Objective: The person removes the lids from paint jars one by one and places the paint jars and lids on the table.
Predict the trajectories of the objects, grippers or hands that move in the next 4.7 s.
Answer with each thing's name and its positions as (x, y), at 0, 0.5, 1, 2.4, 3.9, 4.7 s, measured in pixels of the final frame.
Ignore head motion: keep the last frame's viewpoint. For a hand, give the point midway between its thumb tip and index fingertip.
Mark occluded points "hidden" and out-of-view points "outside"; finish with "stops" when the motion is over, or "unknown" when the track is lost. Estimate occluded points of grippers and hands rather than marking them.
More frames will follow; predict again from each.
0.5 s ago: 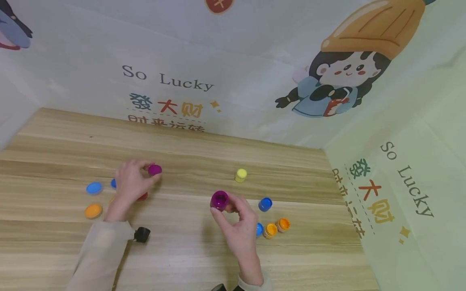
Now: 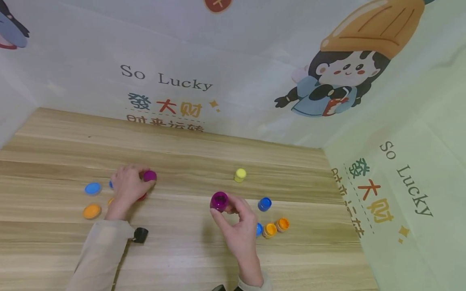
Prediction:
purple paint jar: (219, 201) (226, 202) (257, 216) (263, 249) stops
yellow lid: (241, 172) (241, 172) (241, 172) (243, 171) (224, 195) (217, 196)
yellow paint jar: (240, 177) (240, 177) (240, 177) (241, 175) (224, 200) (217, 202)
left hand: (153, 173) (153, 173) (179, 166) (237, 171) (219, 194) (216, 198)
right hand: (212, 198) (219, 198) (246, 211) (253, 241) (219, 202) (210, 197)

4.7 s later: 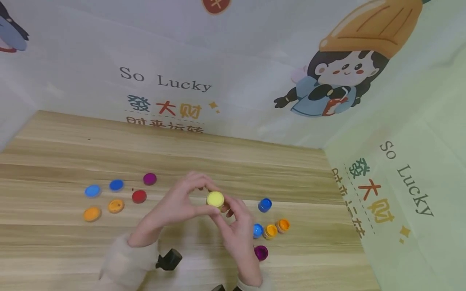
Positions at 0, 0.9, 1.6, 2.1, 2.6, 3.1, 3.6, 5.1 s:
yellow lid: (216, 198) (215, 198) (210, 199) (211, 201) (190, 187) (131, 167) (135, 166) (134, 170)
yellow paint jar: (216, 204) (215, 204) (211, 205) (211, 206) (214, 205) (228, 203) (230, 204) (228, 170)
left hand: (216, 200) (215, 197) (211, 200) (213, 200) (193, 185) (139, 166) (140, 164) (148, 161)
right hand: (210, 199) (208, 198) (205, 200) (205, 201) (207, 201) (220, 199) (221, 200) (222, 167)

